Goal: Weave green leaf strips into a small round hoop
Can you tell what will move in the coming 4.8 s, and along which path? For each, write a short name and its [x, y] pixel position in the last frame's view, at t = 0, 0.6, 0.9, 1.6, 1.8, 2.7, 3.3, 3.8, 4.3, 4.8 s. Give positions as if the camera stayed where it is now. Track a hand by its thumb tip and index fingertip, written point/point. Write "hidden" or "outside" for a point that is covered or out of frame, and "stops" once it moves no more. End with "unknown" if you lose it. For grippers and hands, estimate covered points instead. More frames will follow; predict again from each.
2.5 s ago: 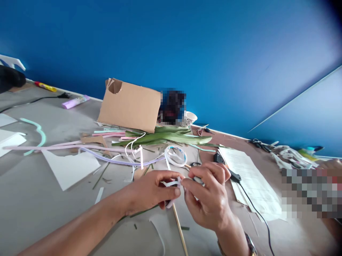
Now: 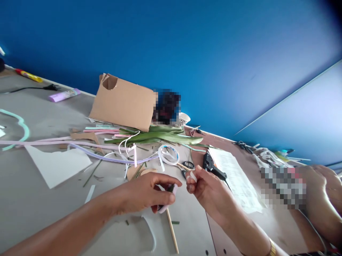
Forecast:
small lilac hoop with woven green leaf strips: [167, 197] [166, 188] [165, 187] [164, 184] [164, 183] [164, 186] [165, 179] [164, 184] [166, 179] [166, 177]
short white tape strip: [193, 176] [177, 178] [173, 177] [171, 175] [172, 173] [178, 179] [179, 176] [179, 173] stops
left hand: [175, 198]/[181, 187] [174, 193]/[180, 184] [173, 192]/[176, 192] [168, 188]/[176, 186] [169, 187]/[176, 180] [166, 190]/[177, 174] [169, 182]/[177, 166] [168, 187]/[178, 169] [169, 185]/[178, 166] [168, 186]/[170, 162]
right hand: [196, 166]/[194, 178] [178, 182]/[183, 190] [175, 182]/[182, 191] [168, 178]/[175, 191] [169, 176]/[169, 184] [169, 181]/[168, 185] [172, 171]/[168, 181] [169, 176]/[175, 166] [170, 173]/[171, 170] [171, 175]/[172, 171]

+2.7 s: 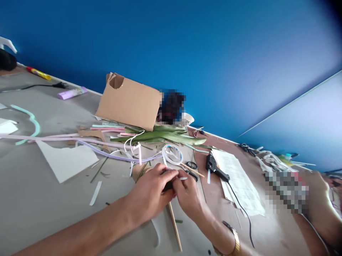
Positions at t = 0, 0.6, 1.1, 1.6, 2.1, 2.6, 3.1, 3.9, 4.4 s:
small lilac hoop with woven green leaf strips: [169, 184] [170, 178] [169, 182] [171, 178] [171, 176] [173, 176] [168, 178] [168, 179] [165, 179]
short white tape strip: [183, 178] [183, 175] [184, 172] [184, 172] [185, 172] [188, 170] [183, 171] [181, 171] [179, 172]
left hand: [171, 189]/[182, 173] [174, 181]/[182, 165] [172, 185]/[183, 169] [174, 183]/[183, 165] [173, 185]/[174, 161] [176, 168]/[167, 157] [178, 178]/[175, 167] [178, 177]/[175, 168] [174, 184]/[172, 171]
right hand: [173, 180]/[172, 183] [177, 170]/[173, 179] [174, 175]/[180, 166] [175, 172]/[176, 169] [176, 174]/[177, 170] [181, 171]/[185, 163] [177, 175]/[176, 164] [175, 175]/[173, 165] [173, 178]/[171, 169]

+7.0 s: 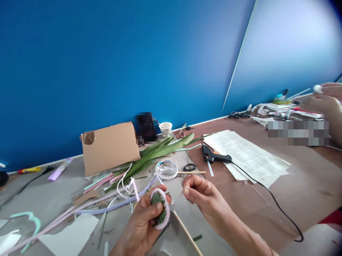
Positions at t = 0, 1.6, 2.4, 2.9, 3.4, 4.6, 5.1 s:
small lilac hoop with woven green leaf strips: [160, 208] [161, 207] [165, 212] [158, 200] [141, 206] hidden [157, 207]
short white tape strip: [178, 196] hidden hidden hidden [199, 208] stops
left hand: [164, 205]/[164, 190] [165, 204]/[162, 196] [168, 211]/[168, 198] [159, 203]/[160, 190] [142, 208]/[147, 193] unknown
right hand: [182, 188]/[188, 194] [173, 206]/[177, 208] [167, 217]/[175, 214] [166, 196]/[172, 151] unknown

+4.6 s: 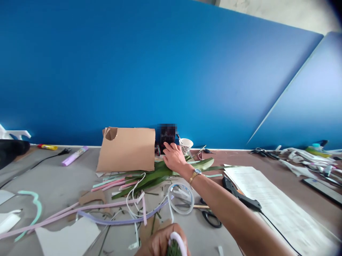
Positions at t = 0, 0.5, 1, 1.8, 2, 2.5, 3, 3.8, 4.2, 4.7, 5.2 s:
small lilac hoop with woven green leaf strips: hidden [178, 246] [175, 245] [185, 227] [187, 211] [179, 223] [179, 227] [186, 231] [191, 236] [187, 236] [191, 247]
right hand: [164, 157]/[164, 155] [162, 152]/[163, 150] [180, 172]/[173, 171] [196, 223]/[189, 227] [197, 212]/[192, 214] [184, 222]/[185, 225] [183, 226]/[184, 228] [210, 239]/[198, 241] [213, 240]/[201, 242] [209, 239]/[197, 241] [212, 249]/[202, 255]

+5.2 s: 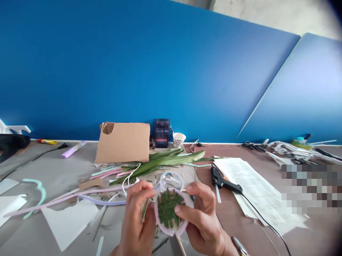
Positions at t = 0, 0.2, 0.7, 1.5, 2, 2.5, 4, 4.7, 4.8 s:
small lilac hoop with woven green leaf strips: [172, 210] [171, 210] [170, 208] [171, 206] [172, 205] [172, 205] [167, 199] stops
left hand: [151, 203]/[153, 193] [148, 185]/[156, 184] [155, 197]/[164, 192] [155, 200]/[162, 194] [155, 204]/[161, 198] [153, 192]/[160, 188] [165, 195]/[167, 198] stops
right hand: [189, 212]/[178, 214] [188, 213]/[178, 216] [188, 210]/[177, 211] [189, 208]/[179, 210] [190, 207]/[179, 208] [190, 206]/[178, 208] [180, 197]/[166, 193] stops

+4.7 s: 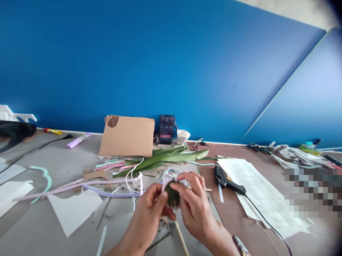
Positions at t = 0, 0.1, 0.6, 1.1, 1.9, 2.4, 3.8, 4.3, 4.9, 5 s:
small lilac hoop with woven green leaf strips: [172, 195] [172, 194] [173, 192] [175, 190] [174, 190] [172, 190] [166, 184] [167, 184] [170, 188] [172, 189]
left hand: [171, 190]/[171, 195] [170, 190]/[171, 195] [174, 192]/[172, 196] [172, 189]/[171, 195] [173, 193]/[174, 194] [172, 192]/[172, 192] [167, 185]/[164, 188] [167, 185]/[166, 188] [170, 189]/[169, 192] [171, 190]/[170, 194]
right hand: [186, 193]/[172, 187] [185, 194]/[171, 188] [186, 192]/[174, 186] [182, 185]/[179, 175] [182, 185]/[178, 177] [179, 188]/[175, 178] [181, 202]/[170, 197] [181, 200]/[171, 190] [180, 197]/[172, 185] [178, 196]/[171, 185]

